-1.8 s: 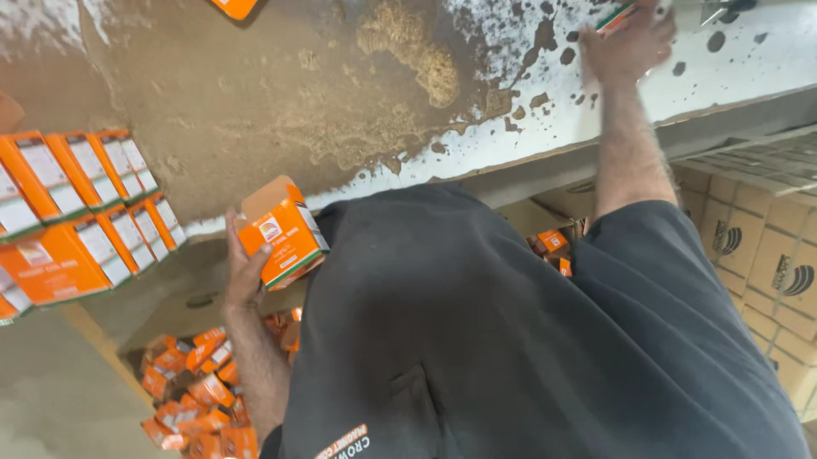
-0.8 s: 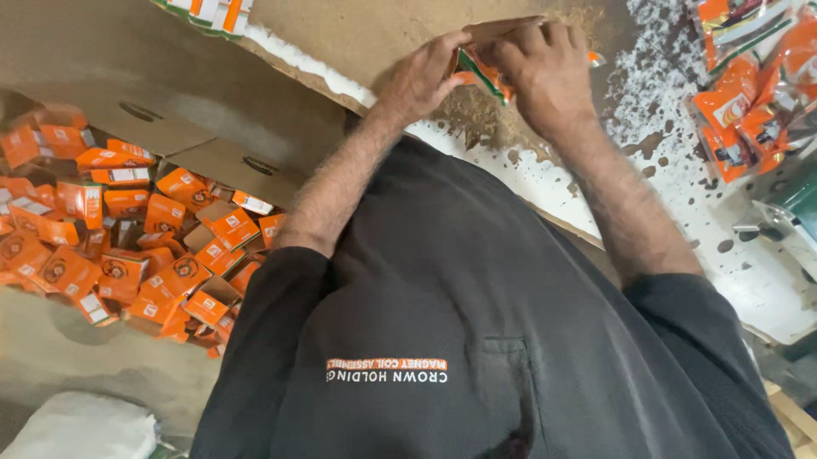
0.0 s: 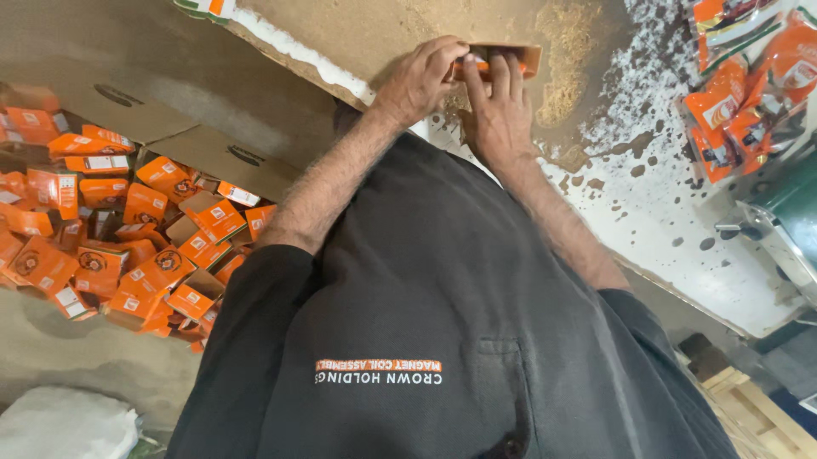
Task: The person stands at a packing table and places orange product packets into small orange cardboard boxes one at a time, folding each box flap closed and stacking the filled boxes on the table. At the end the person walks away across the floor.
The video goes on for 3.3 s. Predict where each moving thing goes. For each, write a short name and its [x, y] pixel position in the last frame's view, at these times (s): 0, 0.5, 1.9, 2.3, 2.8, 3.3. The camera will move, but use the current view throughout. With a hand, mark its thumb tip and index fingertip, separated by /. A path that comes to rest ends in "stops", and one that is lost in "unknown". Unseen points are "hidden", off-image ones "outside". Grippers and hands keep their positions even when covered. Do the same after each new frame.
small orange cardboard box: [498, 62] [498, 48] [492, 56] [464, 65] [455, 71] [452, 64]
orange product packet: [483, 64] [487, 53] [476, 59] [458, 71] hidden hidden
left hand: [459, 87]/[464, 47] [461, 77]/[464, 38] [436, 77]/[454, 41] [436, 91]/[438, 54] [424, 75]/[424, 40] [444, 79]/[449, 46]
right hand: [463, 116]/[474, 58] [454, 124]/[469, 63] [451, 114]/[459, 58] [489, 74]/[498, 32] [473, 107]/[458, 66] [458, 93]/[473, 43]

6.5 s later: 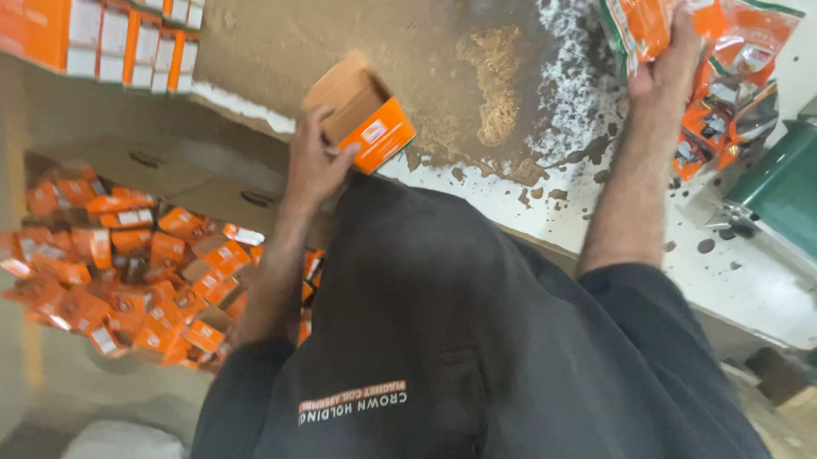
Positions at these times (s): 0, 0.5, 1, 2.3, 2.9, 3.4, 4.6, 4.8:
small orange cardboard box: [364, 117] [445, 101] [446, 110] [447, 120] [438, 114] [440, 116] [387, 95] [23, 45]
orange product packet: [645, 28] [463, 84] [442, 105] hidden hidden hidden hidden hidden
left hand: [356, 147]/[332, 108] [428, 115]/[425, 74] [433, 126]/[426, 95] [429, 131]/[428, 112] [438, 132]/[441, 87] [429, 132]/[426, 114] [395, 145]/[353, 68] [101, 81]/outside
right hand: [683, 1]/outside [481, 101]/[469, 76] [470, 107]/[461, 97] [465, 140]/[448, 111] [448, 134]/[453, 86] [451, 141]/[455, 95] [404, 94]/[416, 41] [316, 46]/outside

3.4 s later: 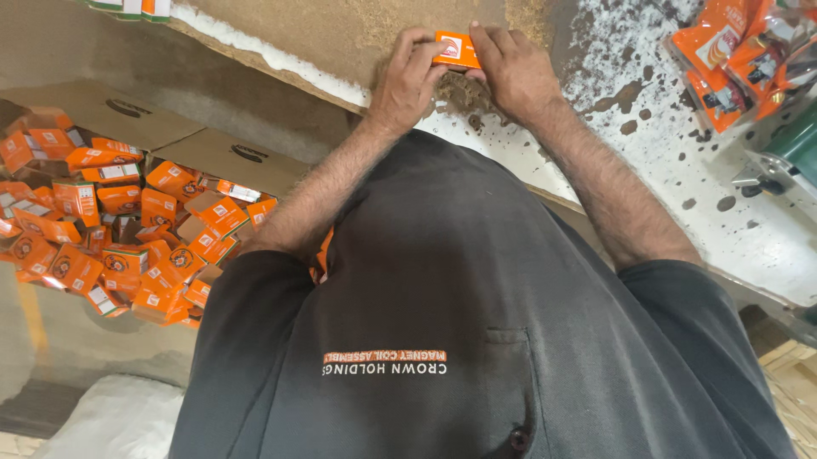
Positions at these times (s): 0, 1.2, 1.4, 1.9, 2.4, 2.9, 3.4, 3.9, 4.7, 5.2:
small orange cardboard box: [457, 50] [401, 18] outside outside outside hidden hidden hidden hidden hidden
small orange cardboard box: hidden hidden outside outside outside outside [357, 61] [439, 14] [458, 54] [486, 62]
orange product packet: hidden hidden hidden hidden hidden hidden [726, 55] [734, 17] [472, 49] [479, 64]
small orange cardboard box: hidden hidden hidden hidden outside outside [210, 75] [297, 92] [297, 92] hidden
left hand: [444, 69]/[442, 47] [408, 81]/outside outside unknown
right hand: [467, 81]/[475, 24] [422, 17]/outside outside outside outside [459, 70]/[401, 55] [660, 37]/outside [770, 24]/outside [479, 59]/[478, 26] [469, 109]/[469, 62]

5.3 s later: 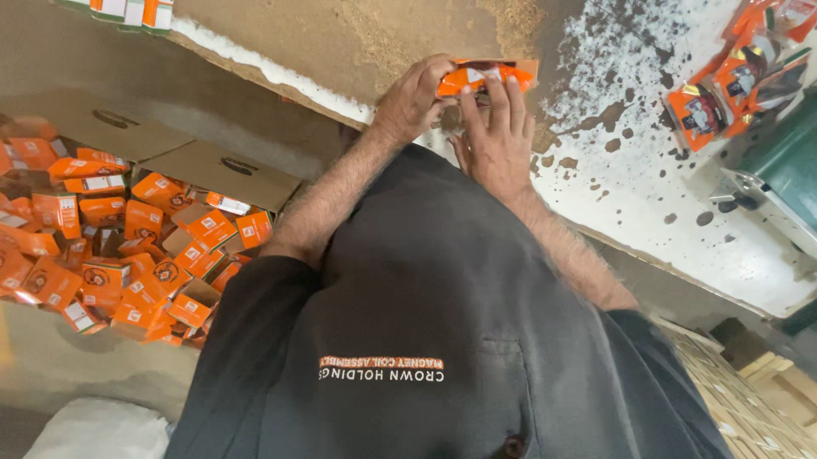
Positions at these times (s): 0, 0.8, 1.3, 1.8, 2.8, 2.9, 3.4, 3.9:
small orange cardboard box: [489, 77] [473, 84] [464, 84] [461, 72] [458, 82] [460, 84] [516, 15] outside
small orange cardboard box: hidden hidden hidden hidden [342, 56] [342, 56] [331, 6] [302, 95]
left hand: [453, 102]/[448, 67] [441, 94]/[440, 58] [428, 81]/[438, 62] [453, 90]/[466, 40] [433, 108]/[450, 88] [433, 115]/[452, 92] [330, 61]/[336, 20] [259, 102]/[247, 94]
right hand: [461, 136]/[467, 89] [524, 94]/[529, 58] [482, 111]/[472, 73] [461, 96]/[482, 46] [469, 115]/[489, 63] [469, 108]/[481, 63] [531, 4]/outside [298, 23]/outside

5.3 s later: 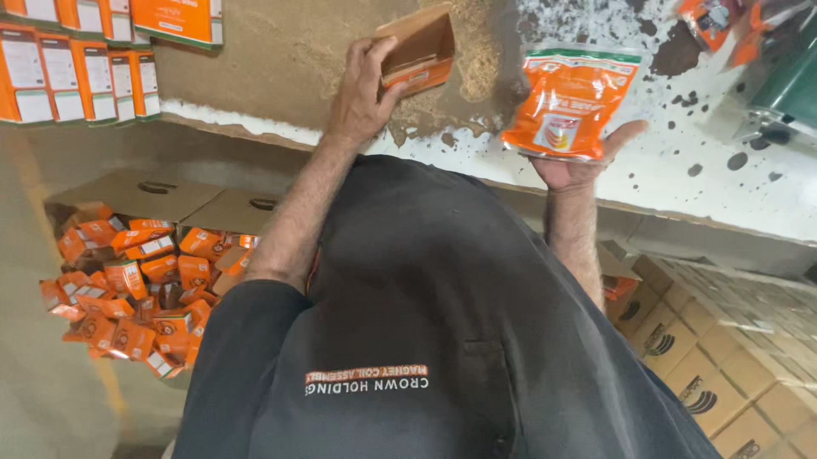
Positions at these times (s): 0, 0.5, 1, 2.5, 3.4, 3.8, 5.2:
small orange cardboard box: [416, 55] [411, 62] [406, 82] [420, 76] [410, 93] [406, 89] [184, 64]
orange product packet: [571, 105] [425, 75] [400, 89] [423, 79] hidden hidden hidden
left hand: [402, 88]/[385, 40] [407, 89]/[391, 43] [414, 98]/[397, 63] [404, 112]/[391, 78] [415, 113]/[406, 52] [406, 104]/[397, 73] [250, 85]/[191, 52]
right hand: [600, 120]/[550, 80] [440, 76]/[425, 53] [426, 82]/[411, 72] [459, 74]/[451, 35] [425, 111]/[427, 53] [431, 104]/[429, 53] unknown

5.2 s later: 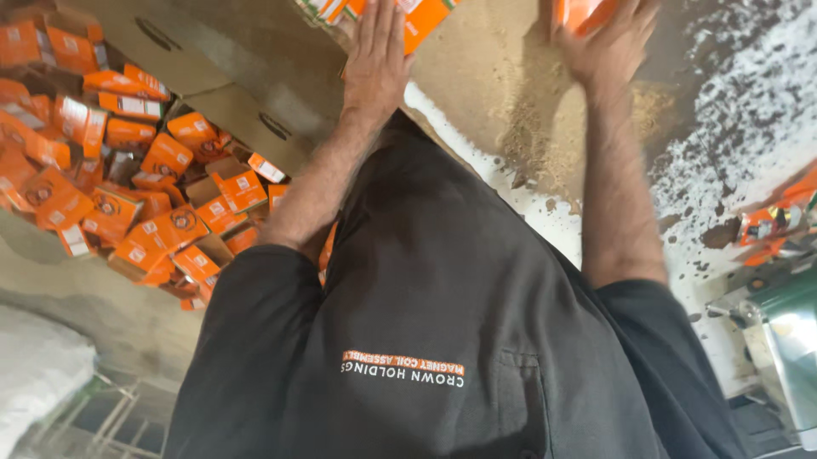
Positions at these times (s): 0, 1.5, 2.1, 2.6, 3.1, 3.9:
small orange cardboard box: [415, 20] [405, 43] hidden hidden hidden hidden
small orange cardboard box: hidden [584, 151] [577, 169] [589, 176] [569, 172] [564, 172]
orange product packet: hidden [636, 169] [580, 178] [566, 172] [564, 175] hidden
left hand: [420, 57]/outside [559, 154]/[596, 111] [555, 175]/[579, 155] [548, 175]/[575, 161] [537, 179]/[553, 162] [548, 182]/[581, 151]

